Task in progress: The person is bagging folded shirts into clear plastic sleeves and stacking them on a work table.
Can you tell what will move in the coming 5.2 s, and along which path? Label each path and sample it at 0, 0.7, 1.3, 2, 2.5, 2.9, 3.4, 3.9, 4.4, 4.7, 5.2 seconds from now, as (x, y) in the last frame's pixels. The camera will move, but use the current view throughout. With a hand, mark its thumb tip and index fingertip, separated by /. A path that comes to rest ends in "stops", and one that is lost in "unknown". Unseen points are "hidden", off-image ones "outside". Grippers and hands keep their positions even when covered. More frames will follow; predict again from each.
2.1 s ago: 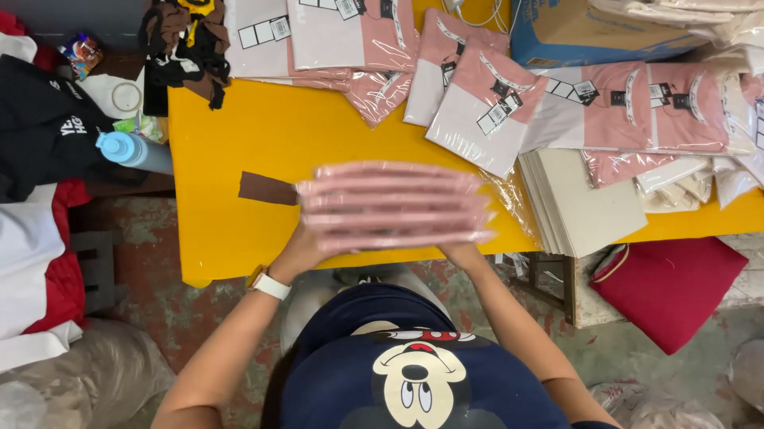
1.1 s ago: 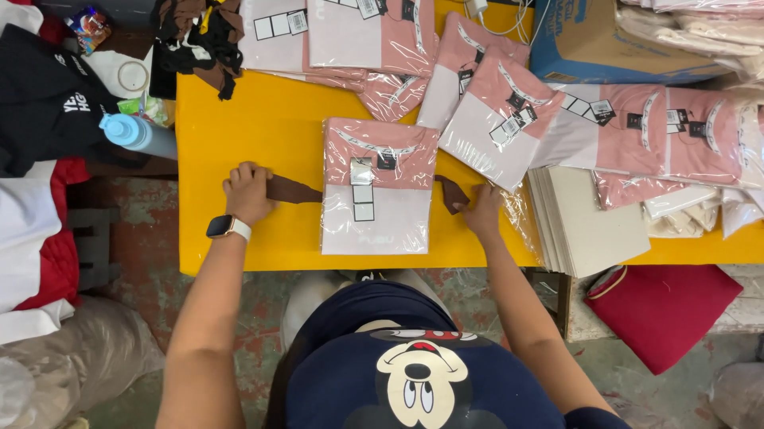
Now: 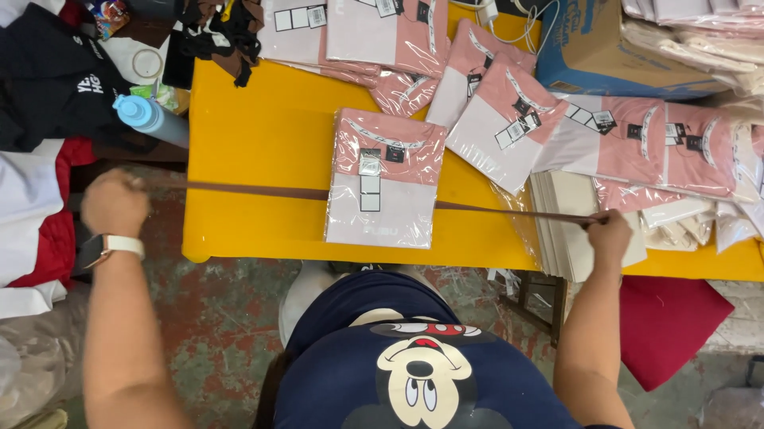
stack of bagged pink and white shirts: (384, 179) (384, 179) (384, 179) (376, 178) (389, 170) (402, 181) (417, 182) (421, 182) (418, 178) (404, 193) (414, 180)
brown fabric strip: (320, 194) (371, 157) (390, 175) (363, 171) (411, 191) (435, 178) (424, 192) (426, 193) (413, 186) (403, 200) (422, 198)
left hand: (133, 183)/(132, 185) (365, 156)/(376, 146) (353, 167)/(371, 160) (308, 162)/(312, 162) (414, 154)/(408, 166) (421, 148)/(421, 163) (397, 150)/(398, 166) (409, 166)/(407, 179) (392, 152)/(384, 166) (394, 175)/(386, 188) (415, 195)/(408, 208)
right hand: (591, 222)/(590, 219) (370, 141)/(360, 129) (379, 132)/(371, 123) (420, 157)/(417, 163) (425, 209)/(439, 184) (475, 166)/(455, 183) (474, 179)/(479, 182) (500, 154)/(477, 174) (517, 157)/(504, 180) (503, 167)/(486, 183) (526, 162)/(502, 165)

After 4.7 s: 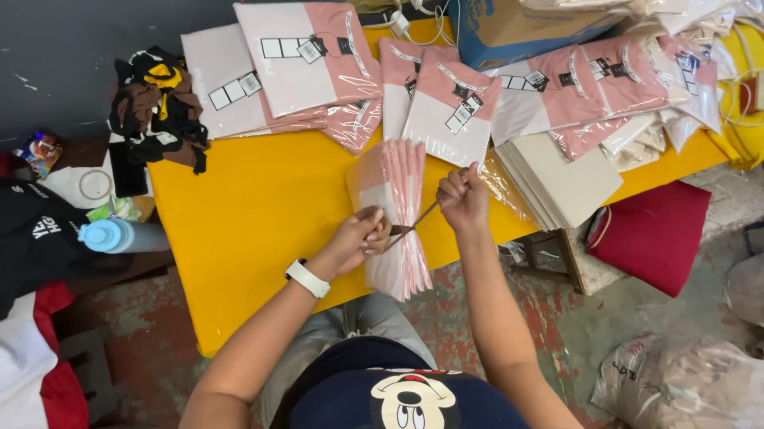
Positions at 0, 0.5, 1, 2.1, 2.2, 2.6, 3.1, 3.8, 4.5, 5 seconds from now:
stack of bagged pink and white shirts: (394, 218) (395, 203) (391, 208) (411, 197) (412, 199) (416, 200) (407, 203) (406, 201) (400, 208) (405, 213)
brown fabric strip: (403, 230) (421, 219) (392, 222) (435, 194) (437, 194) (441, 193) (419, 211) (429, 207) stops
left hand: (384, 209)/(382, 224) (410, 220)/(408, 233) (345, 191)/(349, 206) (428, 207)/(425, 211) (430, 205)/(426, 208) (430, 206)/(425, 208) (412, 208)/(409, 214) (416, 214)/(416, 219) (399, 207)/(403, 212) (418, 213)/(417, 217)
right hand: (475, 163)/(467, 184) (492, 151)/(472, 161) (464, 159)/(469, 182) (423, 199)/(424, 217) (425, 197)/(428, 216) (433, 154)/(443, 175) (414, 235)/(419, 223) (437, 170)/(436, 188) (433, 188)/(436, 206) (453, 185)/(443, 189)

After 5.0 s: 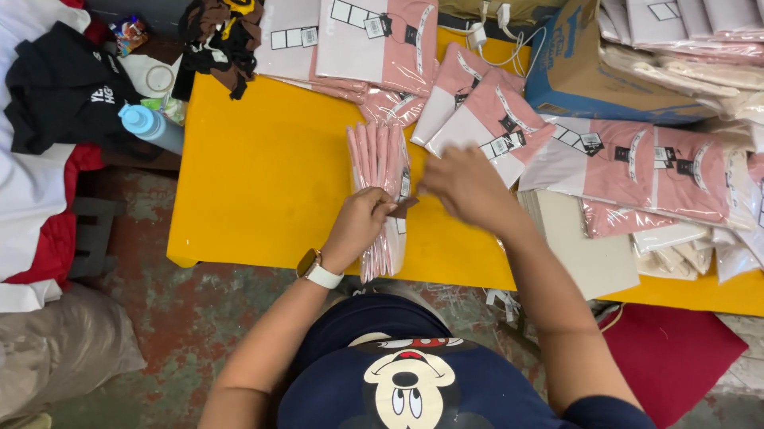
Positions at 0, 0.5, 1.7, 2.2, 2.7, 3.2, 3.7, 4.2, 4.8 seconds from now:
stack of bagged pink and white shirts: (378, 198) (367, 197) (373, 195) (374, 188) (346, 184) (338, 187) (343, 174) (348, 186) (362, 181)
brown fabric strip: (401, 207) (373, 194) (370, 189) (369, 200) (338, 191) (347, 203) (347, 203) (347, 203) (378, 198)
left hand: (393, 204)/(391, 208) (370, 205)/(356, 188) (373, 217)/(369, 211) (352, 220)/(344, 224) (303, 213)/(302, 206) (326, 198)/(313, 182) (338, 186)/(348, 152) (296, 152)/(287, 128) (323, 176)/(306, 134)
right hand: (435, 191)/(425, 191) (369, 220)/(376, 194) (382, 205)/(375, 210) (386, 193)/(385, 191) (366, 171)/(370, 154) (371, 195)/(383, 169) (362, 181)/(366, 152) (429, 188)/(448, 189) (411, 228)/(410, 230)

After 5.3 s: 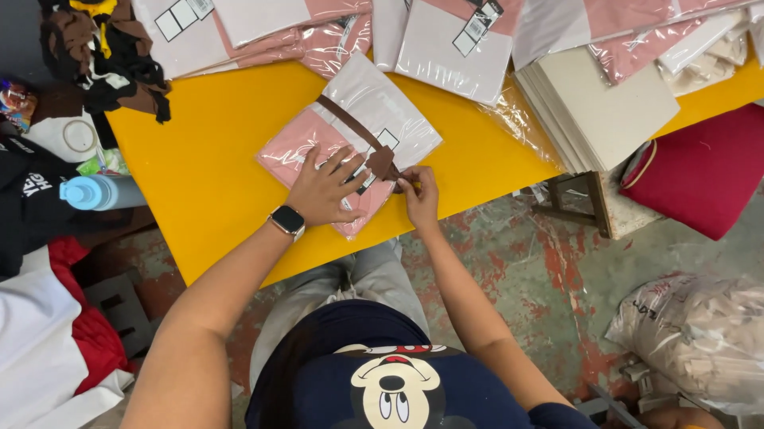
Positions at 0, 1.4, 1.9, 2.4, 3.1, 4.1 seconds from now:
stack of bagged pink and white shirts: (350, 145) (364, 119) (334, 166) (343, 181) (340, 181) (350, 172)
brown fabric strip: (378, 158) (359, 152) (355, 151) (333, 165) (333, 180) (382, 171)
left hand: (367, 211)/(366, 175) (318, 158)/(288, 129) (269, 155)/(278, 139) (295, 180)/(302, 160) (295, 202)/(303, 192) (411, 122)/(387, 105)
right hand: (400, 176)/(403, 173) (402, 139)/(416, 101) (359, 103)/(375, 81) (285, 137)/(314, 110) (280, 140)/(310, 116) (410, 179)/(404, 160)

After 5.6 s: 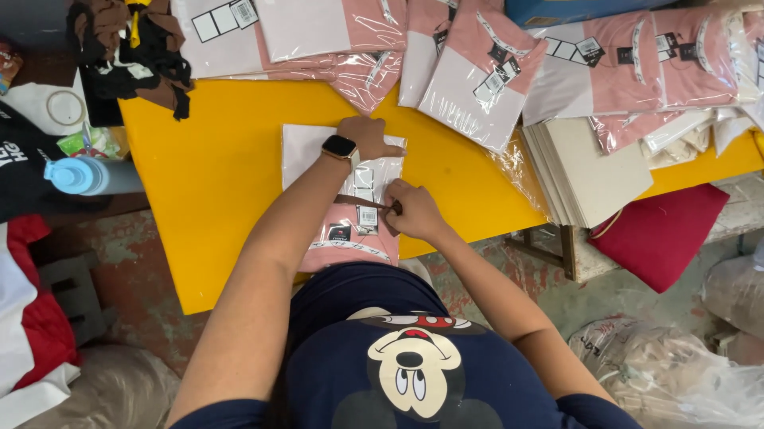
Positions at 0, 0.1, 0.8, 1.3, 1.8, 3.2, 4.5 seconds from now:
stack of bagged pink and white shirts: (341, 197) (341, 194) (352, 199) (343, 206) (349, 205) (327, 200) (382, 200)
brown fabric strip: (372, 204) (371, 203) (371, 223) (368, 203) (358, 197) (326, 164) (388, 211)
left hand: (409, 154)/(381, 134) (409, 153)/(378, 140) (416, 166)/(389, 149) (285, 212)/(243, 198) (329, 207)/(301, 183) (354, 216)/(321, 172) (348, 243)/(291, 177)
right hand: (389, 214)/(388, 207) (389, 214)/(387, 206) (393, 244)/(391, 236) (415, 204)/(410, 189) (380, 217)/(382, 215) (334, 177)/(334, 170) (405, 217)/(428, 165)

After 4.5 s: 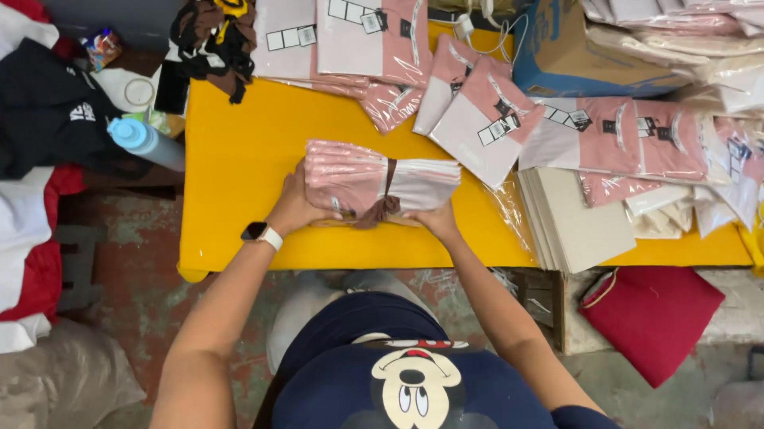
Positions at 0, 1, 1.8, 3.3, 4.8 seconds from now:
stack of bagged pink and white shirts: (381, 187) (355, 201) (305, 226) outside hidden
brown fabric strip: (384, 203) (353, 197) (304, 212) hidden hidden
left hand: (344, 220)/(309, 155) (360, 210)/(335, 180) (289, 264)/(265, 255) (116, 125)/(106, 109) (402, 130)/(427, 101)
right hand: (399, 217)/(427, 178) (354, 200)/(339, 170) (354, 219)/(361, 211) (227, 227)/(253, 192) (497, 56)/(504, 35)

